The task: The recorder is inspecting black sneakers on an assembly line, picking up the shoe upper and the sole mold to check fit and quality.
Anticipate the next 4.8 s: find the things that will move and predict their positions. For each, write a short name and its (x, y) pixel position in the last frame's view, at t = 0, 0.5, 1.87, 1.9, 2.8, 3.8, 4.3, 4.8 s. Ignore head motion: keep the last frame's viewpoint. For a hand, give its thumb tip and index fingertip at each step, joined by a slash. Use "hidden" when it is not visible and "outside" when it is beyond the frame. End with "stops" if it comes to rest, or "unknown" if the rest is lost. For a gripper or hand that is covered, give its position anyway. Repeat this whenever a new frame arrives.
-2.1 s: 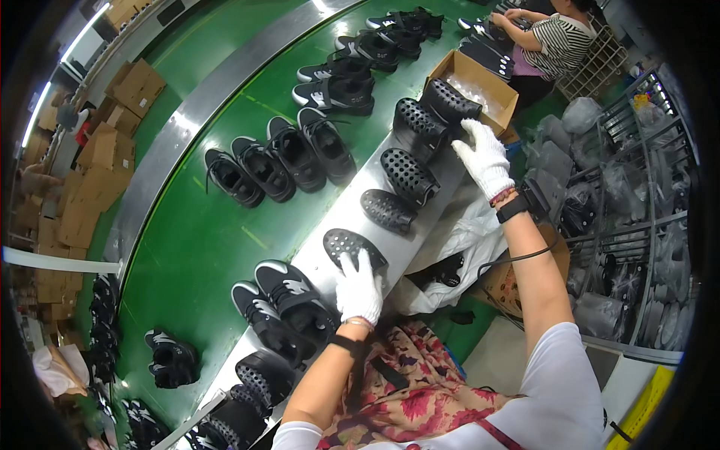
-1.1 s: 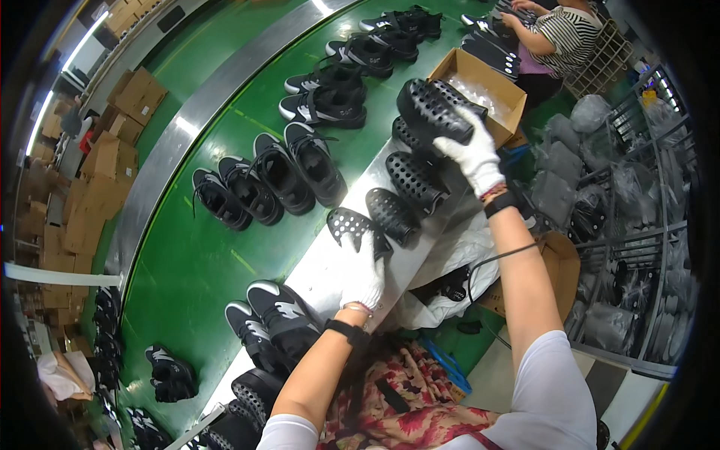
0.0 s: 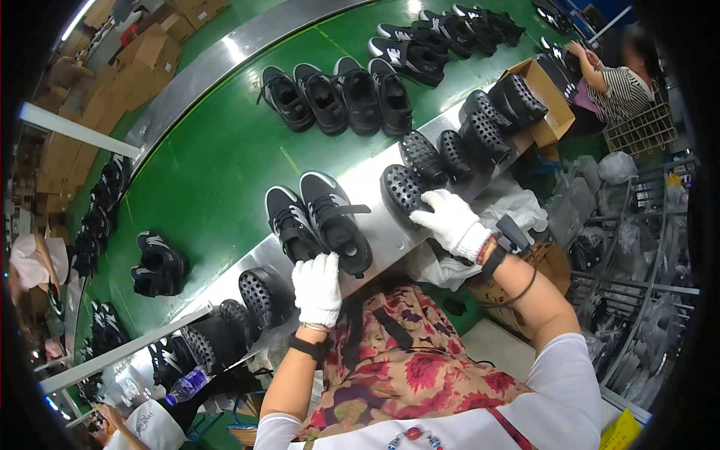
black sneaker with grey toe: (335, 222) (335, 222) (324, 217) (326, 215) (325, 224) (321, 214) stops
black perforated shoe insert: hidden (398, 210) (342, 238) (344, 237) hidden hidden hidden hidden
black perforated shoe insert: hidden hidden hidden hidden hidden hidden (259, 313) (332, 282)
left hand: (336, 271)/(333, 254) (353, 285)/(328, 253) (326, 238)/(323, 223) (326, 239)/(323, 223) (319, 246)/(310, 237) (261, 293)/(249, 299) (244, 318)/(244, 310) (276, 242)/(279, 244)
right hand: (429, 223)/(416, 209) (423, 244)/(419, 232) (343, 250)/(356, 222) (342, 253)/(359, 218) (350, 226)/(350, 225) (283, 323)/(278, 304) (287, 340)/(281, 297) (349, 293)/(345, 264)

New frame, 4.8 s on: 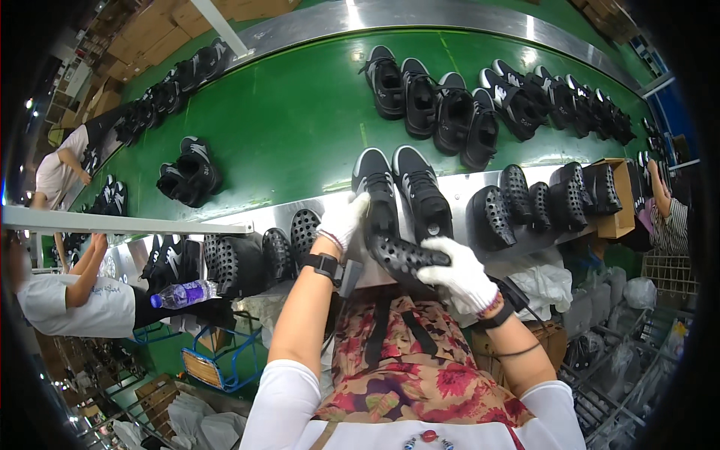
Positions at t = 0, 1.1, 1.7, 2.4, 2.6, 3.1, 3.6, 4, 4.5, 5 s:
black sneaker with grey toe: (422, 195) (422, 195) (422, 195) (422, 195) (422, 195) (430, 197) (287, 115) (268, 119) stops
black sneaker with grey toe: (377, 197) (355, 194) (369, 188) (370, 204) (371, 204) (373, 203) (258, 152) (240, 146) stops
black sneaker with grey toe: (385, 82) (385, 82) (385, 82) (385, 82) (385, 82) (385, 82) (385, 82) (365, 74) (359, 186) (365, 204)
black sneaker with grey toe: (419, 98) (419, 98) (419, 98) (419, 98) (419, 98) (419, 98) (419, 98) (405, 103) (398, 190) (410, 210)
left hand: (368, 197)/(364, 201) (377, 216)/(370, 207) (379, 223)/(379, 214) (352, 222)/(339, 203) (356, 228)/(350, 216) (373, 226)/(355, 220) (251, 165)/(239, 168) (350, 101)/(349, 80) (389, 228)/(384, 212) (400, 259)/(393, 243)
right hand: (422, 277)/(425, 250) (385, 231)/(397, 215) (395, 198)/(387, 195) (386, 205)/(385, 196) (386, 205)/(384, 196) (456, 259)/(458, 240) (292, 154)/(295, 149) (395, 134)/(404, 118) (422, 231)/(423, 220) (439, 257)/(441, 239)

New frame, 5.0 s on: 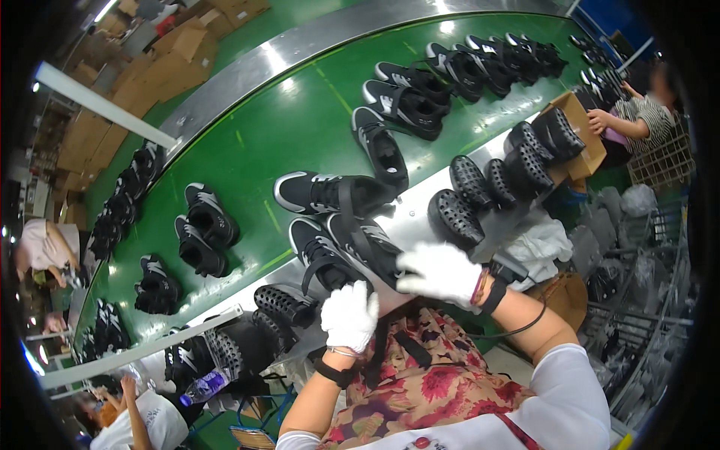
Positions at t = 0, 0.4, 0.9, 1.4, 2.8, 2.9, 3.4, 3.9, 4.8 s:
black sneaker with grey toe: (324, 259) (324, 259) (323, 243) (336, 258) stops
black sneaker with grey toe: (367, 247) (374, 244) (374, 244) (374, 244) (374, 244) (374, 238) (380, 239) stops
black sneaker with grey toe: (332, 193) (320, 186) (366, 116) (324, 141) stops
black perforated shoe insert: hidden hidden hidden hidden (424, 290) (436, 278) (412, 272) (403, 261) hidden
left hand: (375, 297)/(362, 285) (403, 289)/(391, 257) (377, 282)/(380, 267) (366, 312)/(385, 291) (405, 295)/(397, 277) (400, 282)/(393, 261) (394, 257)/(389, 244) (406, 275)/(366, 252) (382, 257)/(370, 257)
right hand: (408, 284)/(404, 265) (353, 196)/(354, 194) (386, 132)/(385, 119) (521, 230)/(523, 222) (429, 315)/(437, 281) (443, 306)/(450, 276) (424, 284)/(426, 261) (413, 272)/(414, 241) (396, 250)/(406, 243)

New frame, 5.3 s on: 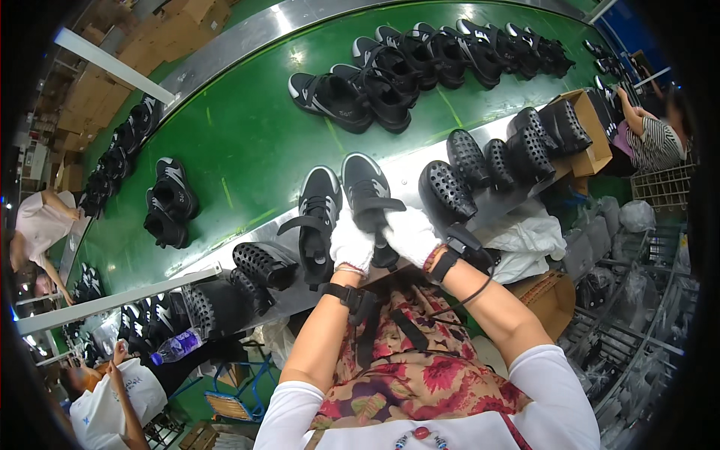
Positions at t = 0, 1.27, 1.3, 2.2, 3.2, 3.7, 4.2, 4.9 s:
black perforated shoe insert: hidden hidden hidden hidden (250, 298) (390, 246) (365, 269) (333, 248)
left hand: (371, 221)/(351, 214) (357, 225)/(354, 215) (358, 225)/(355, 215) (289, 281)/(265, 261) (238, 299)/(240, 288) (330, 257)/(310, 238) (339, 240)/(331, 224) (338, 259)/(308, 245)
right hand: (384, 228)/(389, 219) (394, 214)/(393, 211) (392, 215)/(392, 211) (290, 275)/(277, 262) (293, 325)/(280, 292) (402, 271)/(406, 238) (374, 276)/(387, 248) (344, 252)/(351, 233)

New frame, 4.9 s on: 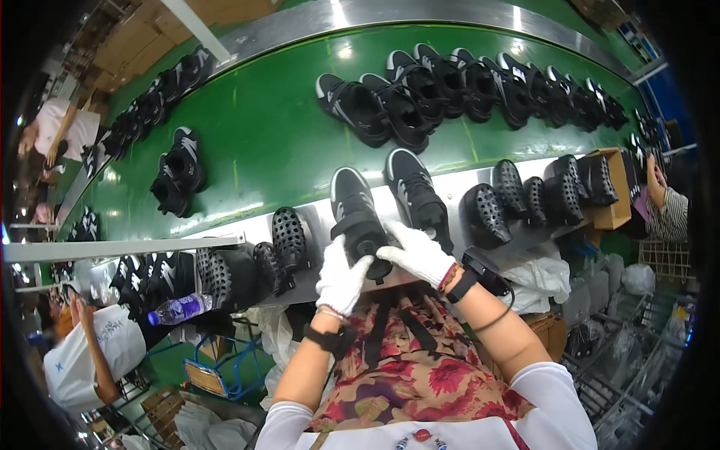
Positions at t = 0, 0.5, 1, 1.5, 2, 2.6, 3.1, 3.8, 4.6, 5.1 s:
black sneaker with grey toe: (358, 220) (356, 218) (356, 220) (364, 223) (365, 217) (222, 177) (201, 188) stops
black sneaker with grey toe: (419, 198) (419, 198) (419, 198) (419, 198) (420, 201) (250, 156) (222, 166) stops
black sneaker with grey toe: (353, 109) (353, 109) (353, 109) (353, 109) (353, 109) (353, 109) (353, 109) (323, 137) (356, 215) (356, 217)
black sneaker with grey toe: (397, 114) (397, 114) (397, 114) (397, 114) (397, 114) (397, 114) (397, 114) (397, 114) (400, 213) (405, 215)
left hand: (369, 258)/(341, 238) (361, 245)/(345, 222) (366, 258)/(355, 239) (352, 245)/(350, 241) (366, 240)/(340, 226) (227, 182)/(215, 185) (268, 174)/(265, 164) (351, 165)/(358, 153) (369, 277)/(380, 258) (425, 282)/(429, 258)
right hand: (379, 252)/(387, 235) (381, 234)/(379, 216) (374, 228)/(368, 216) (373, 227)/(368, 216) (439, 224)/(445, 203) (255, 153)/(257, 150) (516, 187)/(517, 178) (490, 249)/(488, 238) (414, 268)/(418, 251) (493, 246)/(489, 238)

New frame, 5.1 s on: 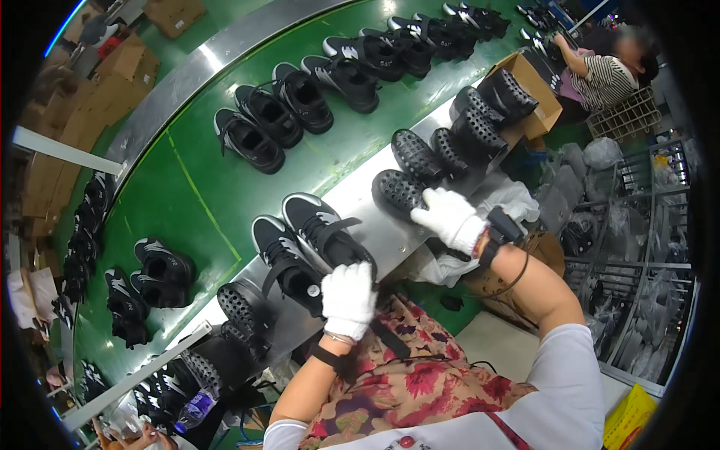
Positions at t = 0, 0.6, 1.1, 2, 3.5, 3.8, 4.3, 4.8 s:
black sneaker with grey toe: (327, 237) (330, 232) (326, 239) (326, 236) (312, 246) stops
stack of black perforated shoe inserts: (244, 307) (244, 307) (244, 307) (244, 307) (244, 307) (238, 308) (217, 335) (217, 335)
black perforated shoe insert: hidden (354, 274) (406, 266) hidden hidden hidden hidden hidden
black perforated shoe insert: hidden hidden hidden hidden hidden hidden (252, 338) (341, 312)
left hand: (376, 289)/(367, 266) (361, 289)/(333, 240) (364, 278)/(345, 256) (343, 262)/(338, 250) (232, 325)/(220, 324) (244, 311)/(229, 314) (241, 346)/(237, 339) (293, 279)/(284, 267)
right hand: (428, 221)/(420, 214) (398, 314)/(392, 299) (421, 285)/(423, 264) (350, 258)/(355, 233) (285, 323)/(269, 306) (270, 329)/(260, 310) (281, 359)/(269, 315) (359, 319)/(355, 286)

